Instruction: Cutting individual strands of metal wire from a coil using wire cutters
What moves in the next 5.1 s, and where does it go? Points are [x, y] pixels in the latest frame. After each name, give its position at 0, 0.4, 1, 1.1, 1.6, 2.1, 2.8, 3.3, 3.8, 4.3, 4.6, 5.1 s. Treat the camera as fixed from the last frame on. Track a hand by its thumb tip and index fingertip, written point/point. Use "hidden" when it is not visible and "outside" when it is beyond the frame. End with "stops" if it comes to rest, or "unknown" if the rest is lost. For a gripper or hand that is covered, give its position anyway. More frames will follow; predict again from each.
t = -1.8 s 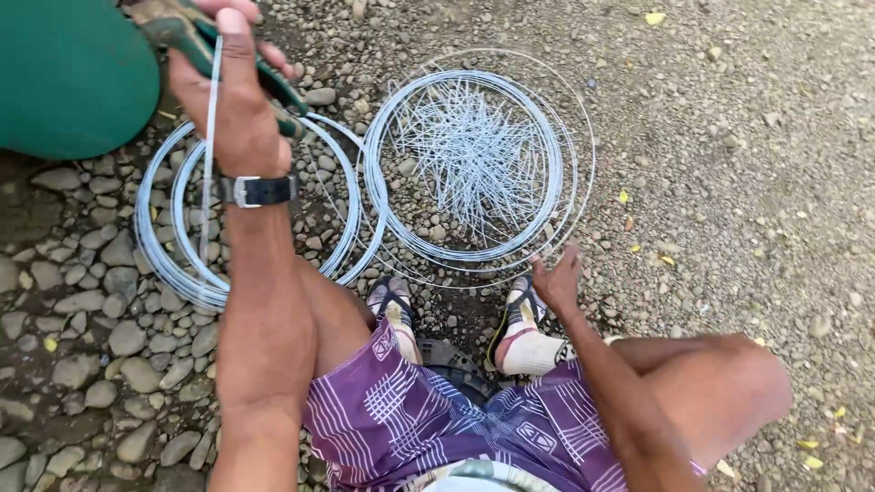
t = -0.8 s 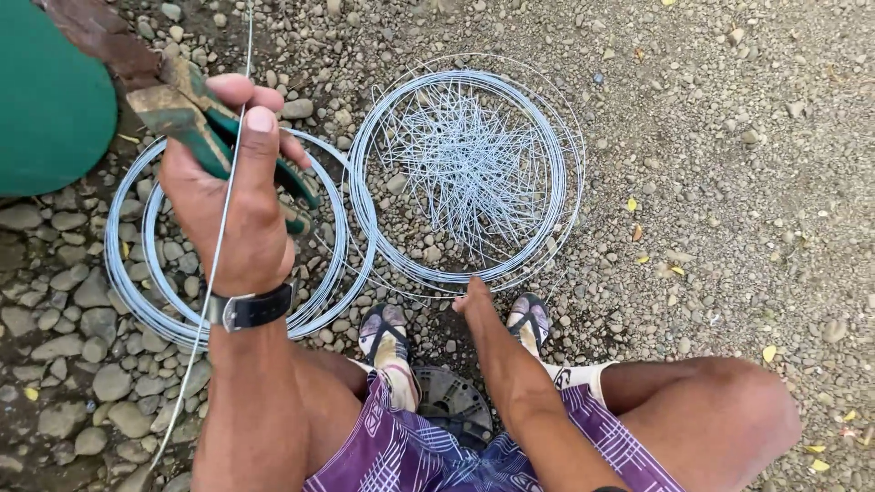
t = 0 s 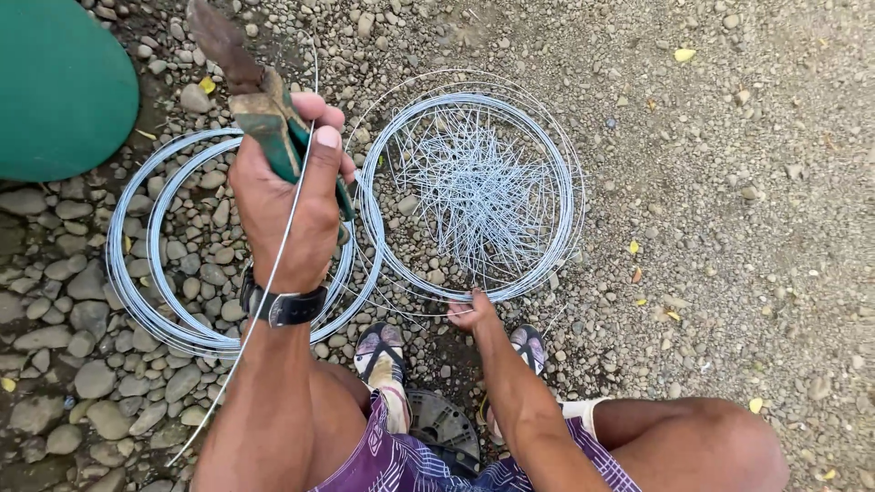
green-handled wire cutters: [267, 116] [260, 123] [248, 120] [244, 120] [212, 118] [294, 126] [472, 260] [456, 244] [459, 241] [432, 244] [447, 258] [437, 255]
coil of metal wire: [468, 198] [462, 212] [430, 283] [440, 284] [473, 267] [470, 249] [391, 380] [439, 420] [457, 403] [454, 353] [458, 342] [450, 443]
short length of wire: [283, 246] [266, 284] [302, 259] [311, 245] [295, 218] hidden hidden hidden hidden hidden hidden hidden
left hand: [334, 133]/[323, 112] [330, 136]/[313, 113] [302, 120]/[283, 109] [286, 112]/[270, 105] [245, 103]/[224, 104] [323, 143]/[326, 155] [499, 255]/[492, 268] [476, 241]/[481, 249] [479, 240]/[484, 246] [460, 250]/[459, 241] [466, 251]/[474, 256] [455, 256]/[463, 265]
right hand: [477, 290]/[467, 293] [499, 287]/[490, 284] [549, 301]/[548, 294] [592, 287]/[589, 280] [780, 251]/[778, 219] outside [489, 314]/[493, 269] [572, 337]/[545, 314] [550, 326]/[542, 292] [538, 311]/[521, 292] [516, 309]/[499, 284] [527, 329]/[529, 341]

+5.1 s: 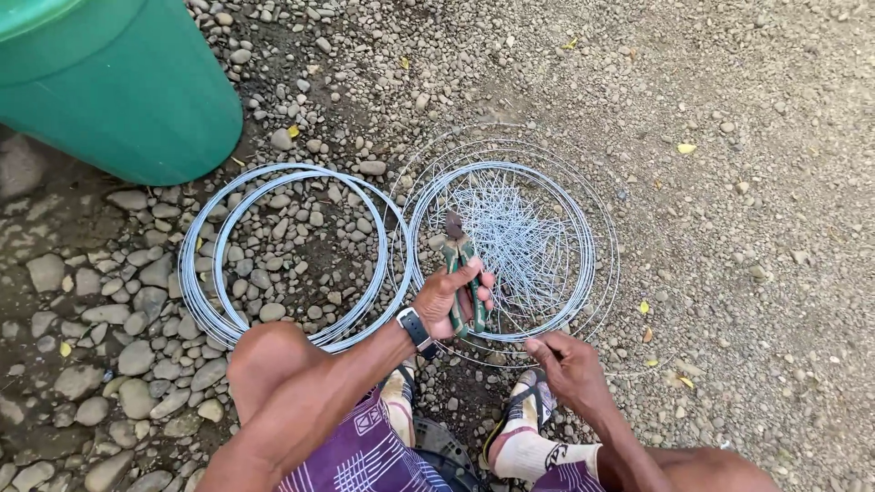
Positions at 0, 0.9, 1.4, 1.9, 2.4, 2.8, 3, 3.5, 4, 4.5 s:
green-handled wire cutters: [462, 264] [505, 314] [455, 240] [520, 283] [517, 290] [498, 297] [502, 304] [503, 285] [511, 287] [476, 257]
left hand: [477, 264]/[482, 275] [513, 337]/[498, 352] [479, 252]/[477, 256] [516, 309]/[509, 301] [522, 313]/[511, 314] [502, 322]/[488, 323] [497, 324]/[489, 324] [490, 305]/[484, 298] [534, 296]/[526, 303] [497, 260]/[497, 268]
right hand: [530, 345]/[531, 358] [559, 325]/[600, 277] [585, 293]/[581, 285] [558, 275]/[556, 268] [551, 282]/[547, 276] [552, 328]/[546, 332] [554, 337]/[549, 342] [553, 310]/[545, 316] [541, 284]/[536, 276] [512, 313]/[503, 329]

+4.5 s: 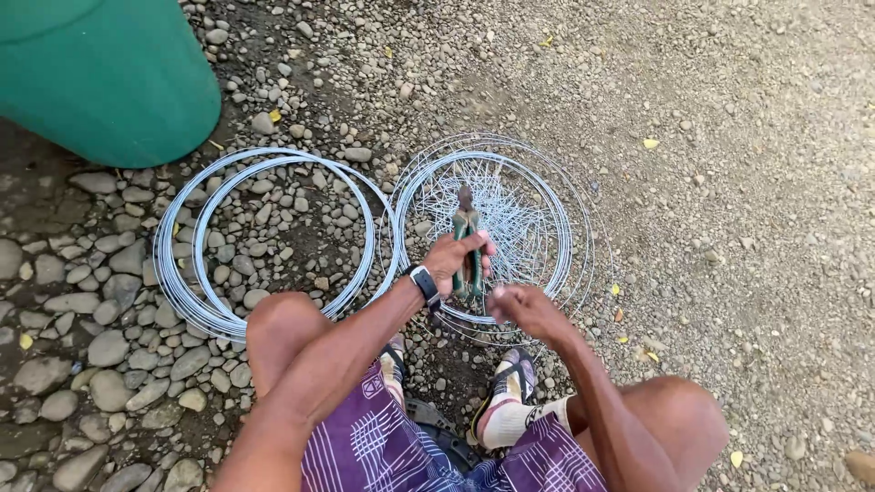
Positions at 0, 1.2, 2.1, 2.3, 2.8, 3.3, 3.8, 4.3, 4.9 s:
green-handled wire cutters: [466, 232] [477, 236] [499, 244] [478, 207] [450, 149] [516, 201] [524, 197] stops
coil of metal wire: [481, 236] [478, 229] [482, 228] [482, 228] [499, 245] [488, 240] stops
left hand: [487, 235]/[486, 243] [498, 239]/[499, 250] [506, 261]/[495, 275] [498, 221]/[493, 229] [477, 141]/[482, 148] [525, 224]/[517, 221] [529, 220]/[519, 219] [528, 219]/[518, 215] [531, 223]/[513, 222]
right hand: [501, 286]/[492, 302] [540, 291]/[547, 295] [549, 276]/[576, 245] [571, 259]/[580, 236] [596, 198]/[601, 178] [602, 166]/[615, 136] [578, 165]/[594, 133] [581, 169]/[589, 135] [569, 180]/[570, 147]

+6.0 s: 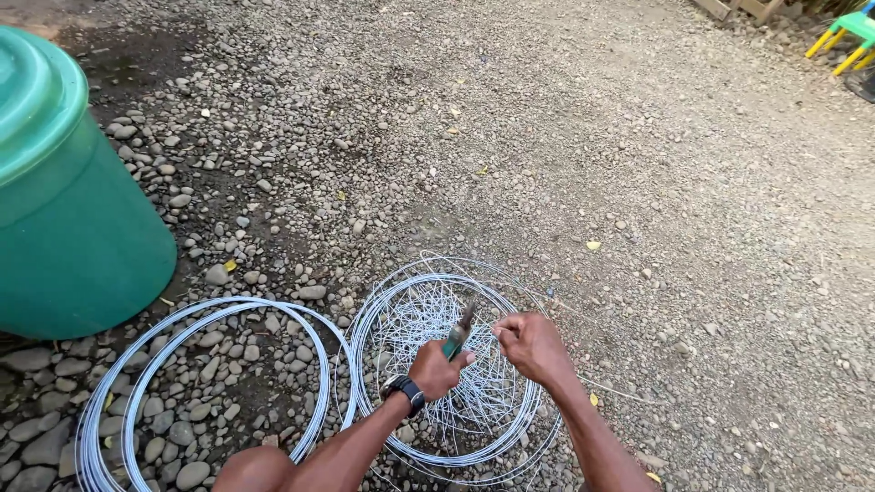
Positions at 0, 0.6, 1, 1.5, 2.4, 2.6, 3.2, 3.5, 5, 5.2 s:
green-handled wire cutters: [458, 336] [469, 339] [480, 351] [488, 353] [503, 368] [505, 371] [502, 362] [463, 321] stops
left hand: [471, 356]/[461, 368] [479, 366]/[471, 371] [492, 361]/[486, 373] [495, 381]/[493, 381] [522, 370]/[521, 383] [523, 371]/[523, 388] [522, 359]/[524, 375] [480, 316]/[489, 327] [482, 327]/[487, 333] [482, 327]/[487, 333]
right hand: [499, 334]/[495, 344] [510, 334]/[503, 347] [519, 332]/[513, 337] [528, 317]/[520, 298] [521, 300]/[518, 279] [524, 303]/[523, 282] [527, 304]/[528, 284] [516, 352]/[501, 341] [543, 344]/[529, 334] [541, 344]/[529, 335]

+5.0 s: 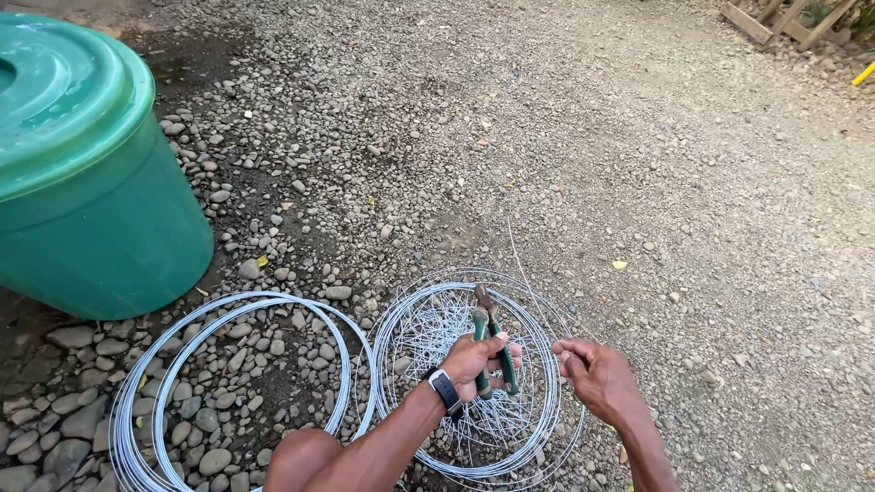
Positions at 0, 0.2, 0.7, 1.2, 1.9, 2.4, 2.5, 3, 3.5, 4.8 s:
green-handled wire cutters: [488, 332] [488, 332] [487, 332] [483, 340] [450, 304] [457, 298] [460, 299] [456, 301] [450, 302] [487, 341]
left hand: [505, 337]/[508, 343] [505, 337]/[509, 343] [501, 334]/[508, 335] [502, 344]/[502, 352] [471, 301]/[471, 310] [477, 295]/[485, 293] [478, 295]/[487, 296] [476, 298]/[482, 303] [467, 301]/[472, 308] [489, 367]/[479, 366]
right hand: [565, 359]/[551, 348] [564, 359]/[551, 348] [566, 360]/[550, 353] [569, 344]/[556, 321] [559, 352]/[543, 340] [543, 364]/[527, 357] [537, 365]/[522, 360] [531, 375]/[516, 369] [540, 376]/[536, 381] [560, 327]/[559, 327]

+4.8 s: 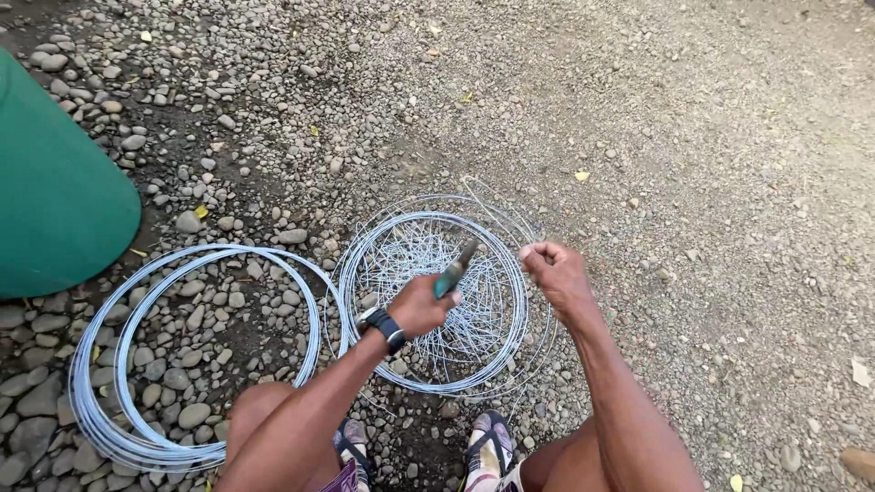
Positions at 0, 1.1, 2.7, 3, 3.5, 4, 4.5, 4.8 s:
green-handled wire cutters: [453, 275] [480, 286] [464, 293] [469, 300] [469, 283] [405, 237] [405, 244] [411, 249]
coil of metal wire: [432, 302] [435, 312] [427, 311] [427, 314] [434, 317] [425, 315] [435, 321] [429, 315]
left hand: [457, 300]/[447, 300] [485, 311]/[472, 313] [464, 319]/[455, 318] [481, 324]/[474, 324] [489, 281]/[487, 287] [422, 223]/[430, 230] [414, 233]/[424, 239] [429, 248]/[432, 264]
right hand: [524, 252]/[523, 251] [508, 273]/[504, 274] [526, 302]/[528, 318] [532, 272]/[522, 261] [486, 261]/[480, 252] [494, 287]/[487, 301] [507, 287]/[511, 306] [516, 272]/[533, 247]

